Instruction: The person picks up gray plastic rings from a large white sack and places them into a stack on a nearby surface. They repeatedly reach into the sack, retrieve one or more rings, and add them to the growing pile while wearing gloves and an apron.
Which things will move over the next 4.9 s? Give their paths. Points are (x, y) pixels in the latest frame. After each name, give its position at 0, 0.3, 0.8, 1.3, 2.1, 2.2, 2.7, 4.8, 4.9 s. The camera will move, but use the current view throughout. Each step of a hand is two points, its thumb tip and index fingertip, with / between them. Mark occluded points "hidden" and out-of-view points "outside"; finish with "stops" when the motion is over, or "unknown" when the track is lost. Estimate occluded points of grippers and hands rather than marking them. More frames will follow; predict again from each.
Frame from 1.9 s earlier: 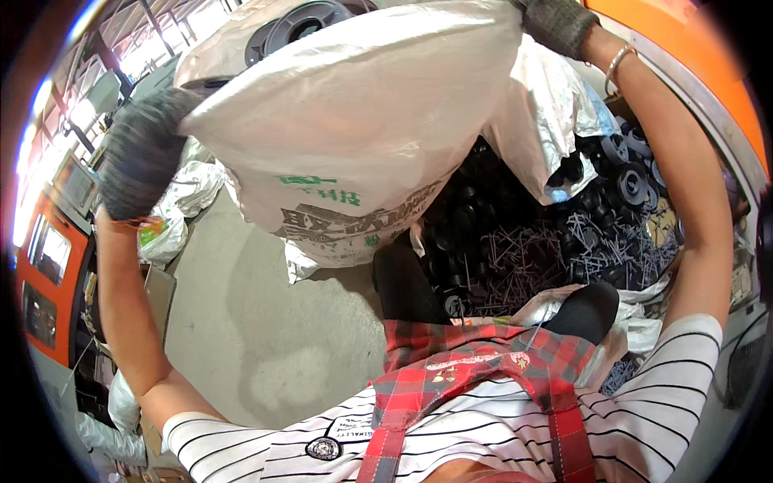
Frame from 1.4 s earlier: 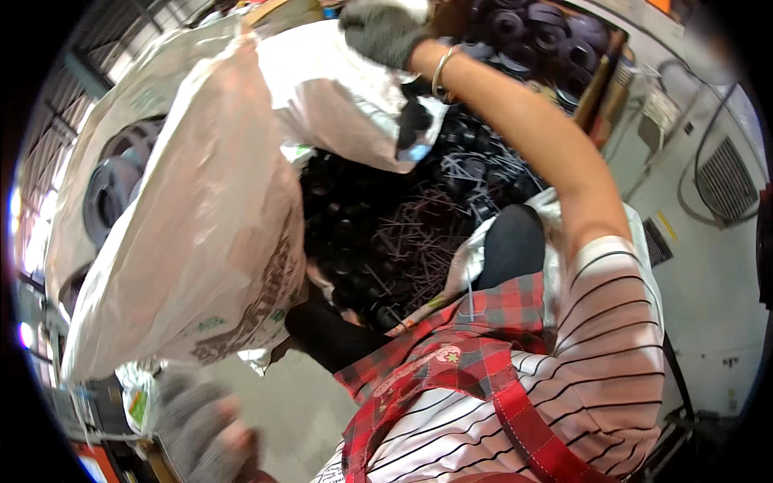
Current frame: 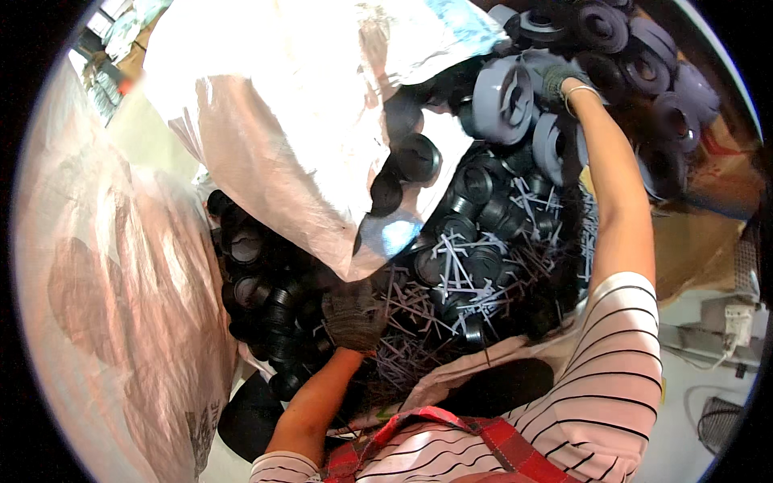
gray plastic ring: hidden hidden hidden hidden (446, 239) (381, 393) stops
gray plastic ring: (502, 99) (475, 136) (390, 257) stops
gray plastic ring: (540, 75) (541, 151) (479, 330) stops
gray plastic ring: (553, 147) (549, 193) (545, 308) stops
gray plastic ring: hidden hidden hidden hidden (695, 191) (695, 191) (624, 148) (505, 260) (505, 260)
right hand: (545, 88)/(538, 71) (568, 200)/(542, 163) (591, 115)/(601, 93) (593, 119)/(607, 93) (556, 171)/(558, 160) (590, 124)/(605, 124) (607, 160)/(610, 155) (531, 111)/(546, 108) (598, 104)/(618, 79)

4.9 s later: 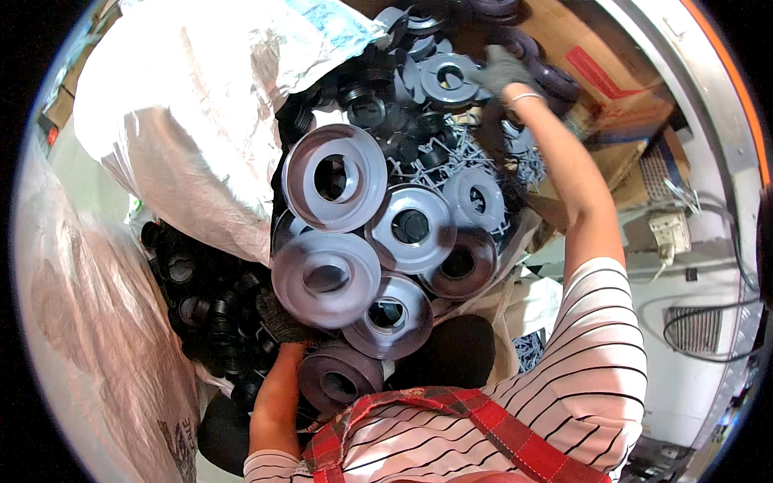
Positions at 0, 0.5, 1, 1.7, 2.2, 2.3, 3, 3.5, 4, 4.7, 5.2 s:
gray plastic ring: (341, 380) (341, 380) (341, 380) (341, 380) (341, 380) (341, 380) (341, 380) (221, 399) (229, 403) (269, 409) (284, 421)
gray plastic ring: hidden hidden (391, 280) (374, 387) stops
gray plastic ring: hidden (489, 133) (431, 169) (431, 169) (431, 169) (431, 169) (431, 169) (431, 169) hidden hidden hidden
gray plastic ring: (449, 78) (449, 78) (449, 78) (436, 74) (416, 90) (387, 105) (296, 218) hidden hidden hidden hidden
black threaded plastic cap: hidden hidden hidden hidden hidden hidden hidden hidden hidden (277, 409) (289, 429)
right hand: (471, 74)/(491, 49) (506, 115)/(518, 114) (438, 140)/(436, 124) (447, 84)/(461, 78) (437, 110)/(434, 131) (419, 104)/(415, 116) (321, 197)/(340, 182) (285, 447)/(263, 435) (287, 358)/(274, 347) (275, 402)/(272, 387) (303, 442)/(274, 414)

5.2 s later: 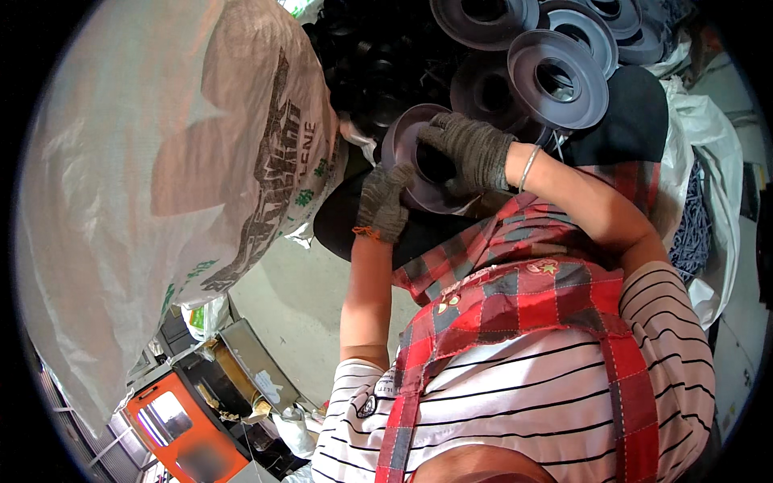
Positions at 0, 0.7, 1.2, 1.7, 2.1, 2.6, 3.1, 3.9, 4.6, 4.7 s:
gray plastic ring: (432, 158) (435, 165) (423, 160) (412, 155) (447, 180) stops
gray plastic ring: (489, 91) (489, 91) (489, 91) (489, 91) (414, 113) (372, 149) (408, 128) (405, 131) (396, 132) (396, 131)
black threaded plastic cap: hidden hidden hidden hidden hidden hidden (417, 124) (425, 123) (422, 141) (422, 141)
left hand: (402, 172)/(404, 161) (401, 185)/(402, 179) (416, 183)/(412, 156) (440, 202)/(394, 155) (403, 160)/(407, 148) (358, 163)/(363, 159) (398, 152)/(399, 144) (445, 184)/(418, 146) (436, 183)/(411, 144) (441, 183)/(410, 141)
right hand: (451, 181)/(425, 135) (456, 187)/(421, 145) (435, 175)/(416, 132) (442, 153)/(430, 126) (433, 165)/(419, 141) (418, 95)/(416, 90) (419, 148)/(418, 99) (425, 145)/(412, 100) (425, 148)/(416, 115) (427, 140)/(419, 113)

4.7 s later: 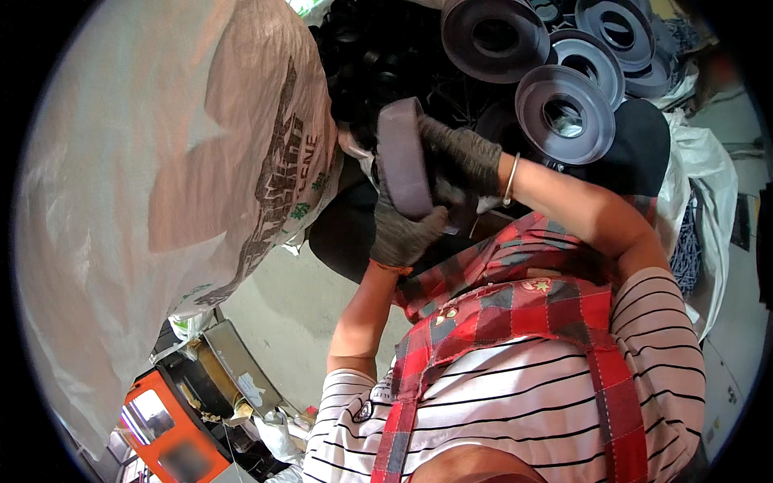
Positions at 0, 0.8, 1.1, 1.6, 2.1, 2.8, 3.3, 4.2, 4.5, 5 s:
gray plastic ring: (405, 159) hidden hidden (387, 163) stops
gray plastic ring: (495, 36) (395, 127) (381, 134) (430, 130) (454, 165) (446, 156) (443, 137) (482, 87) stops
gray plastic ring: hidden (495, 20) (495, 20) (495, 20) (495, 20) (495, 20) (495, 20) (491, 21) (420, 88) (427, 97)
black threaded plastic cap: (423, 162) hidden hidden hidden hidden hidden (390, 165) stops
black threaded plastic cap: hidden hidden hidden (431, 122) (447, 167) (444, 147) (447, 127) (451, 94) hidden hidden
left hand: (442, 209)/(412, 163) (357, 141)/(371, 118) (340, 149)/(356, 137) (401, 143)/(399, 125) (404, 149)/(408, 133) (396, 140)/(406, 131) (463, 201)/(421, 138) (447, 150)/(399, 100) (388, 102)/(401, 91) (405, 109)/(407, 98)
right hand: (428, 162)/(422, 132) (413, 80)/(416, 67) (426, 57)/(427, 50) (437, 147)/(427, 96) (465, 175)/(423, 141) (456, 176)/(429, 123) (431, 114)/(423, 118) (458, 7)/outside outside outside

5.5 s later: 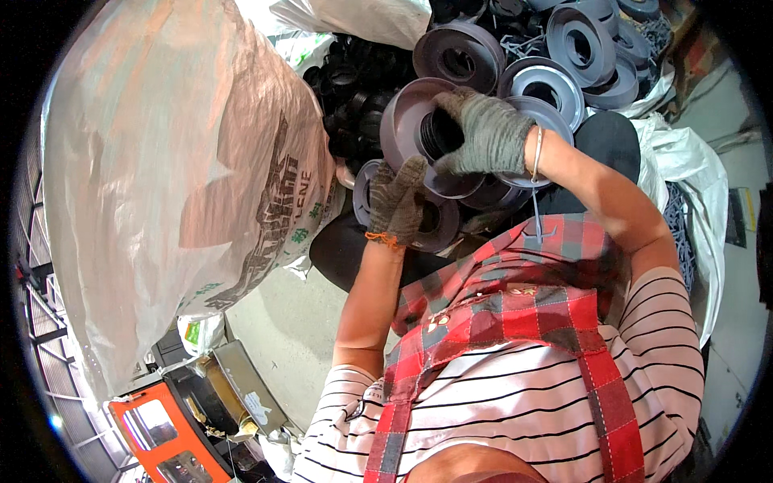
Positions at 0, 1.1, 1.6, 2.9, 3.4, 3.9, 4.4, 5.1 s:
gray plastic ring: (435, 136) (400, 149) hidden hidden hidden (361, 148) stops
gray plastic ring: (458, 62) (458, 62) (407, 98) (423, 121) (397, 141) hidden hidden (361, 148)
gray plastic ring: hidden hidden (460, 62) (460, 62) (460, 62) (438, 51) (404, 88) (427, 141)
black threaded plastic cap: hidden hidden hidden (449, 119) (412, 140) hidden hidden (360, 148)
black threaded plastic cap: hidden hidden hidden hidden hidden hidden (483, 17) (438, 141)
left hand: (412, 161)/(418, 156) (434, 191)/(377, 144) (390, 133)/(380, 110) (459, 188)/(426, 145) (434, 191)/(371, 151) (414, 126)/(379, 101) (373, 117)/(382, 110) (404, 160)/(407, 139)
right hand: (444, 158)/(439, 103) (453, 97)/(446, 72) (451, 45)/(447, 37) (436, 135)/(436, 105) (435, 125)/(445, 121) (470, 39)/(473, 35) (479, 28)/(488, 16) (452, 162)/(423, 106)

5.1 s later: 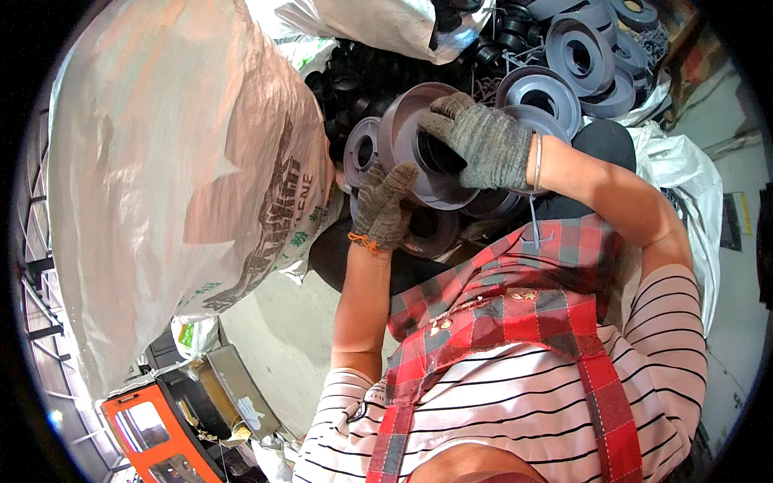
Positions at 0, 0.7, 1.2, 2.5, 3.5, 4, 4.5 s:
gray plastic ring: (432, 145) (417, 158) (403, 122) hidden hidden hidden hidden
gray plastic ring: (529, 139) (529, 139) (529, 139) (448, 114) (428, 167) (383, 135) (360, 149)
gray plastic ring: (479, 183) (479, 183) (479, 183) (479, 183) (479, 183) (479, 183) (509, 172)
black threaded plastic cap: hidden hidden hidden hidden (442, 164) (398, 156) (352, 150)
left hand: (407, 164)/(410, 145) (454, 228)/(417, 163) (435, 185)/(376, 136) (411, 136)/(421, 124) (425, 189)/(422, 181) (426, 178)/(390, 142) (411, 171)/(392, 141)
right hand: (453, 168)/(426, 112) (432, 152)/(429, 148) (493, 113)/(476, 99) (455, 100)/(455, 80) (441, 192)/(438, 132) (461, 154)/(467, 145) (526, 134)/(523, 123)

